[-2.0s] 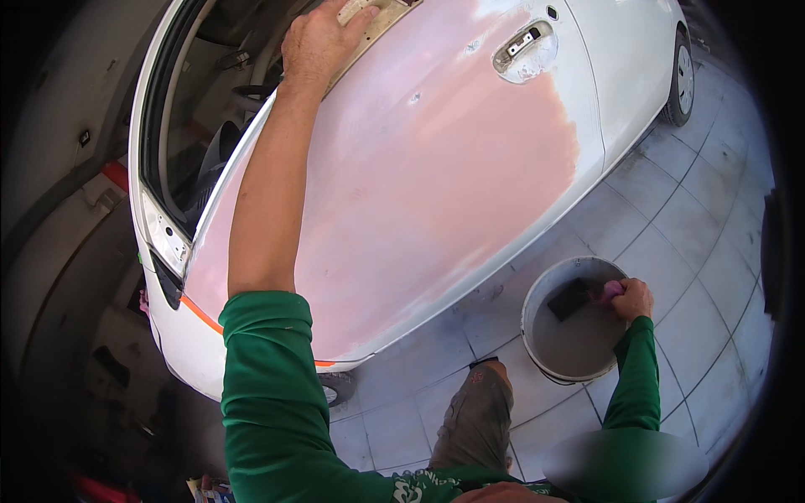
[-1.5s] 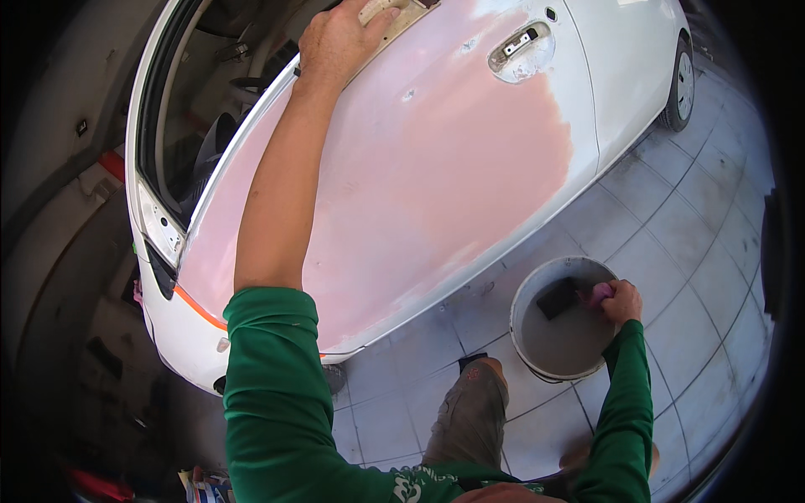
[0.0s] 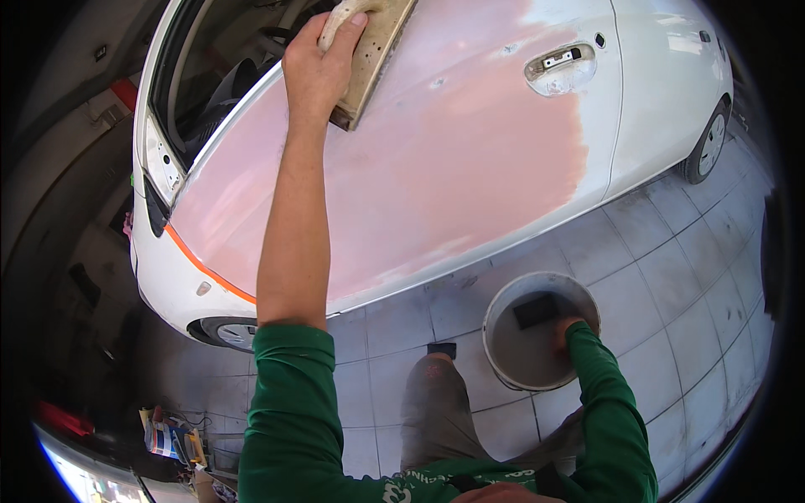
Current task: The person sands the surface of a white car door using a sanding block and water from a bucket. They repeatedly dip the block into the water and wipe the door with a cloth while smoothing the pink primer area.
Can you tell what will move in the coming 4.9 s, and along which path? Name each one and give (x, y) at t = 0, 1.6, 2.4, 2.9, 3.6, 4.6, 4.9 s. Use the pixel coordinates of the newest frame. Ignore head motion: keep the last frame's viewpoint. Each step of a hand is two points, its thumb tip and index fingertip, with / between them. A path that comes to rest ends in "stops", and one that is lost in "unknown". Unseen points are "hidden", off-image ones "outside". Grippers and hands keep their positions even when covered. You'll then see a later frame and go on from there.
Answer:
beige sanding block with handle and black sandpaper: (372, 45) hidden hidden (499, 294) (546, 326) (514, 318) (506, 318)
pink cloth: hidden (243, 219) (453, 306) (566, 347) (564, 361) stops
left hand: (360, 19)/(356, 23) (498, 333)/(514, 335) (529, 340)/(524, 334) (489, 265)/(498, 258) (529, 337)/(526, 316) (498, 321)/(497, 304) (532, 323)/(524, 317)
right hand: (559, 352)/(562, 341) (258, 224)/(259, 219) (548, 361)/(551, 356) (539, 358)/(546, 331) (556, 339)/(555, 337) (551, 311)/(536, 310) (541, 317)/(527, 316)

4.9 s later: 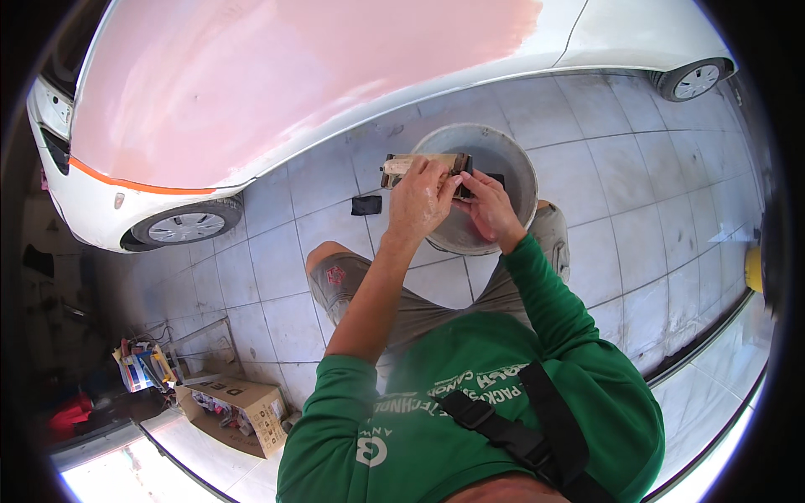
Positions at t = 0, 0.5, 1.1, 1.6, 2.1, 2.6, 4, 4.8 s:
left hand: (454, 177)/(445, 170) (453, 185)/(442, 187) (450, 195)/(453, 178) (465, 190)/(457, 187) (458, 202)/(465, 192) (465, 178)/(455, 174) (462, 202)/(476, 166) (468, 177)/(458, 176)
right hand: (467, 172)/(451, 169) (460, 198)/(444, 184) (466, 196)/(450, 183) (473, 198)/(457, 188) (470, 199)/(456, 191) (478, 182)/(463, 179) (476, 188)/(467, 182) (473, 182)/(464, 177)

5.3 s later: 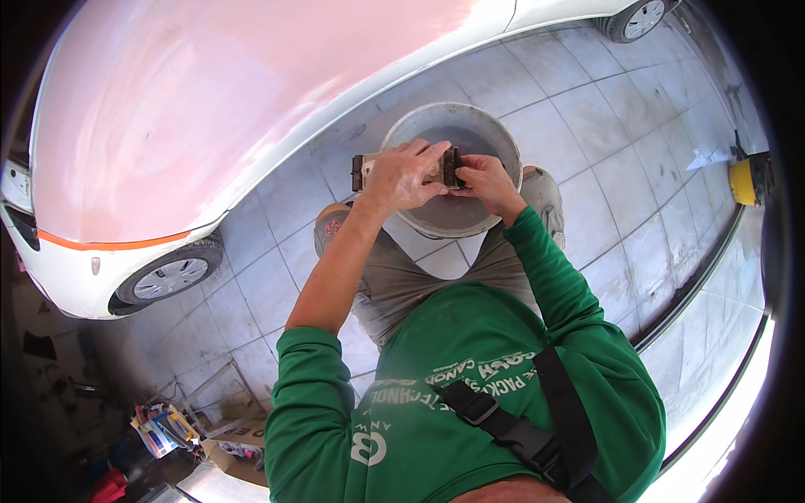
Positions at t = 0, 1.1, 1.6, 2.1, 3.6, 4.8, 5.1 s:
right hand: (457, 170)/(445, 164) (461, 180)/(448, 168) (459, 180)/(453, 172) (459, 181)/(455, 171) (460, 182)/(456, 176) stops

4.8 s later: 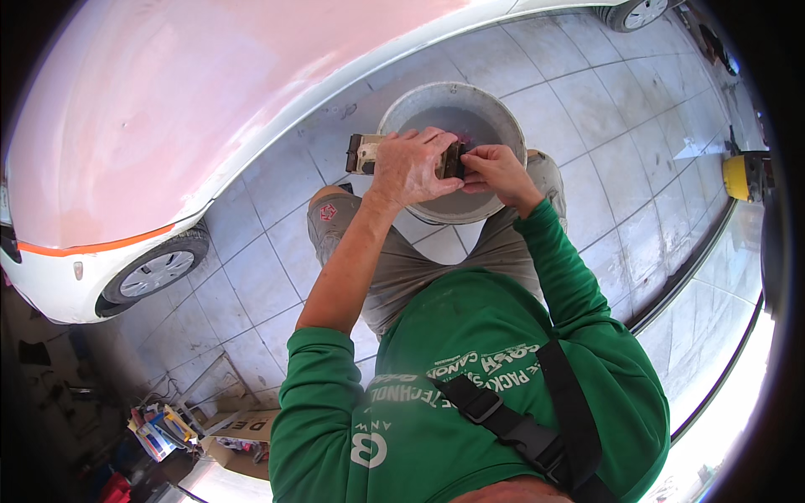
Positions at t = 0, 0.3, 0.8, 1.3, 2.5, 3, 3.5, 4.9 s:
left hand: (454, 184)/(452, 140) (451, 184)/(452, 138) (446, 163)/(440, 153) (446, 164)/(442, 154) (445, 170)/(445, 153) (445, 187)/(447, 141) stops

